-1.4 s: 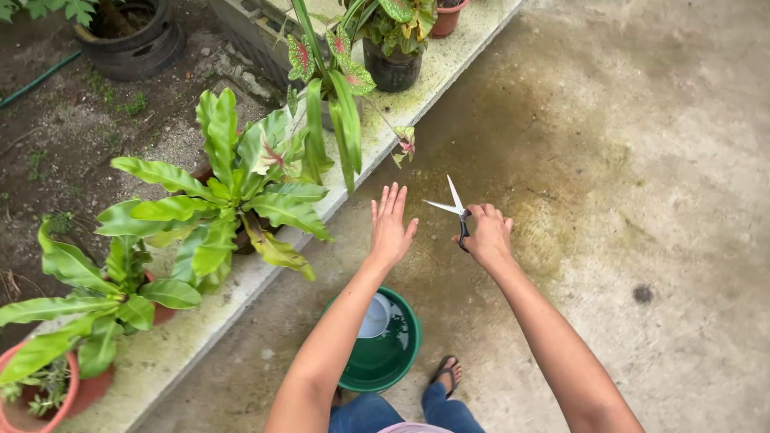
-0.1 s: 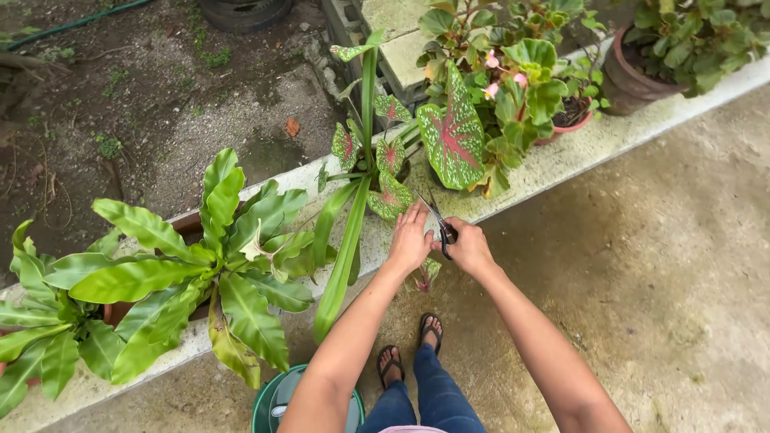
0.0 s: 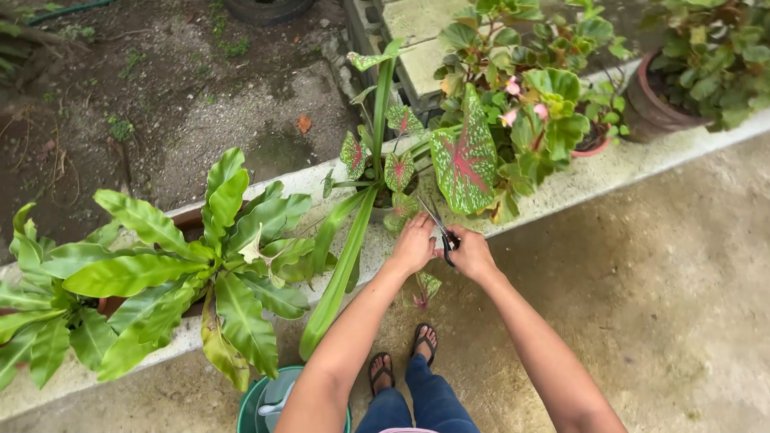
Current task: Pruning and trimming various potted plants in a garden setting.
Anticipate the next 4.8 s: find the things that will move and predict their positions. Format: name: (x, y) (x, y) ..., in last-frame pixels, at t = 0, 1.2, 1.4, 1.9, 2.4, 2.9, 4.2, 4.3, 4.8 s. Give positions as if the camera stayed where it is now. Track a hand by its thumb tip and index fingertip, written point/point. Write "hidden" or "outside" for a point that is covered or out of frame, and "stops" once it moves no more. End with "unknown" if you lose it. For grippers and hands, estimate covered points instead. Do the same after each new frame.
black-handled scissors: (444, 233) (420, 187) (423, 205) (435, 190) (434, 195) (431, 196) (424, 200) (418, 197) (389, 177)
left hand: (432, 236)/(431, 211) (370, 227)/(394, 194) (384, 229)/(393, 229) (406, 209)/(407, 213) (405, 187)/(407, 191) (400, 198)/(393, 196) (399, 172)/(398, 170) (389, 165)/(386, 163) (345, 188)/(347, 192)
right hand: (433, 251)/(448, 227) (405, 198)/(409, 181) (404, 197)/(411, 194) (417, 204)/(426, 192) (419, 213)/(427, 199) (418, 213)/(426, 200) (412, 219)/(417, 204) (406, 216)/(410, 200) (378, 196)/(385, 178)

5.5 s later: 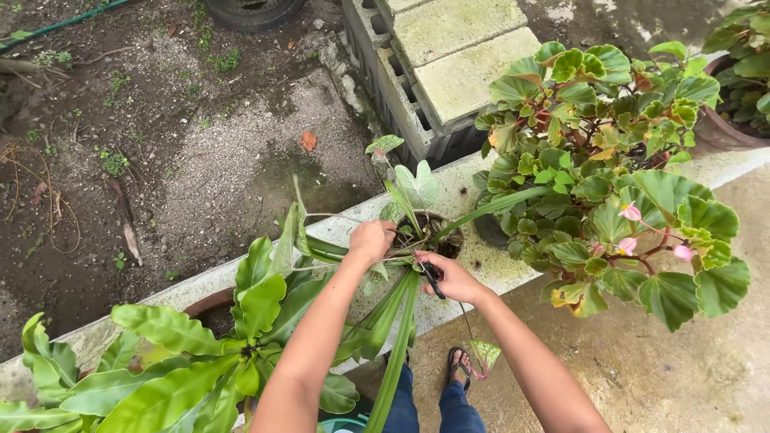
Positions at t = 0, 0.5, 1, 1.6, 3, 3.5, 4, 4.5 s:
black-handled scissors: (427, 272) (476, 238) (501, 271) (615, 308) (573, 188) (617, 214) (580, 221) (589, 231)
small green weed sprig: (555, 170) (555, 170) (555, 170) (555, 170) (555, 170) (555, 170) (555, 170) (559, 197)
left hand: (393, 235)/(394, 227) (411, 203)/(417, 188) (466, 230)/(474, 231) (565, 281)/(560, 282) (556, 265)/(556, 262) (544, 219)/(533, 194) (535, 214)/(529, 211) (520, 212)/(516, 210)
right hand: (424, 291)/(413, 263) (460, 258)/(465, 234) (487, 301)/(492, 266) (605, 330)/(613, 304) (555, 204)/(570, 186) (597, 224)/(605, 209) (568, 242)/(567, 229) (578, 240)/(583, 228)

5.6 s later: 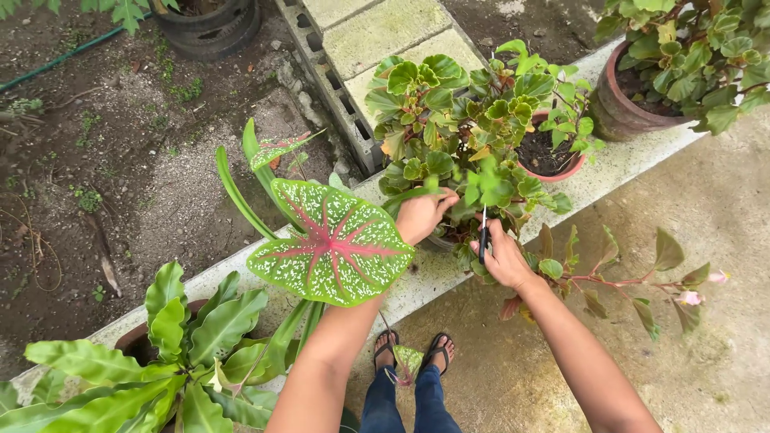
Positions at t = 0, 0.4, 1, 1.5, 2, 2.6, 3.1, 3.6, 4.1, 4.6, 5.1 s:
black-handled scissors: (484, 231) (482, 232) (481, 228) (459, 224) (450, 232) (510, 210) (534, 218) (522, 190) stops
small green weed sprig: (481, 184) (414, 155) (426, 244) (419, 257) hidden hidden hidden hidden hidden hidden hidden
left hand: (455, 202)/(451, 197) (422, 196)/(428, 200) (445, 207)/(429, 223) (433, 200)/(438, 207) (433, 216)/(436, 215) (434, 219)/(466, 198) (432, 214)/(448, 191) (485, 239)/(492, 237) (455, 203)/(460, 177) (457, 198)/(458, 200) (469, 192)/(462, 185)
right hand: (470, 242)/(482, 221) (470, 240)/(478, 216) (469, 238)/(477, 214) (446, 244)/(454, 229) (440, 250)/(449, 229) (492, 217)/(502, 213) (524, 221)/(522, 216) (512, 196)/(507, 192) (522, 192)/(514, 193) (521, 196)/(515, 195) (518, 193)/(513, 183)

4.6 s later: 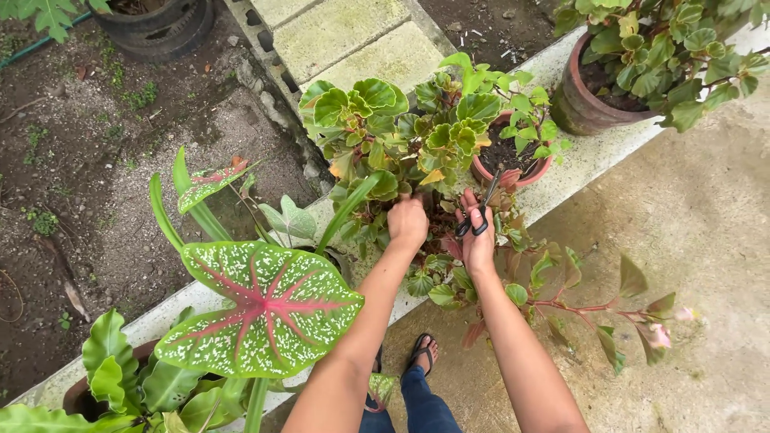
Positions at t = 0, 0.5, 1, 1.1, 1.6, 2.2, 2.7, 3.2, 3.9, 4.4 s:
black-handled scissors: (482, 208) (479, 208) (484, 208) (483, 209) (480, 210) (460, 212) (421, 222) (422, 222) (428, 221) (432, 229)
pink clothespin: hidden hidden hidden hidden hidden hidden hidden hidden (397, 219) (374, 214)
left hand: (416, 209)/(418, 211) (427, 203)/(420, 195) (445, 204)/(435, 192) (444, 200)/(436, 192) (405, 209)/(408, 206) (374, 202)/(366, 222) (406, 243)/(409, 251) (388, 230)/(391, 230) (388, 226)/(384, 226) (365, 222)/(364, 225)
right hand: (475, 210)/(470, 208) (471, 208)/(467, 196) (476, 209)/(471, 204) (475, 211)/(470, 208) (470, 212)/(467, 207) (444, 217)/(449, 213) (409, 228)/(421, 226) (410, 233)/(412, 222) (420, 226)/(412, 218) (426, 234)/(422, 233)

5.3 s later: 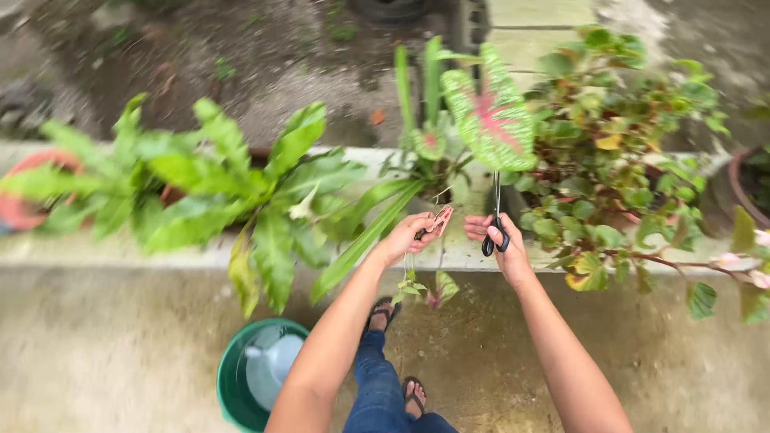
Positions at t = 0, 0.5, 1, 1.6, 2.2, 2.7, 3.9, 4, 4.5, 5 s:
black-handled scissors: (496, 223) (290, 304) outside outside outside outside outside outside outside outside
small green weed sprig: (409, 279) (263, 409) outside outside outside outside hidden hidden hidden hidden
pink clothespin: (442, 220) (248, 331) outside outside outside outside outside outside outside hidden
left hand: (433, 222)/(436, 231) (242, 337)/(254, 340) outside outside outside outside outside outside outside outside
right hand: (488, 227)/(485, 223) (287, 315)/(284, 309) outside outside outside outside outside outside outside outside

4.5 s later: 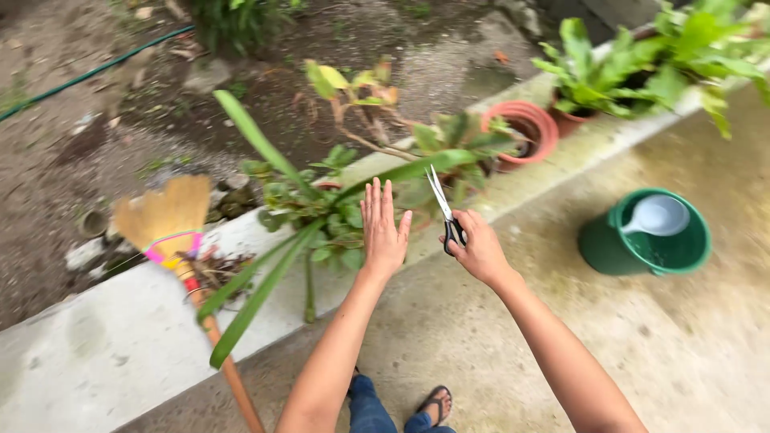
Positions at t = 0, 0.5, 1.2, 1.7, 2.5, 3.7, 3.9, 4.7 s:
black-handled scissors: (448, 216) (629, 280) outside outside outside outside stops
left hand: (410, 211)/(386, 180) (574, 267)/(575, 224) outside outside outside (733, 0)/(728, 6) (733, 2)/(723, 3) (718, 1)/outside
right hand: (442, 240)/(453, 216) (615, 307)/(636, 286) outside outside outside outside stops

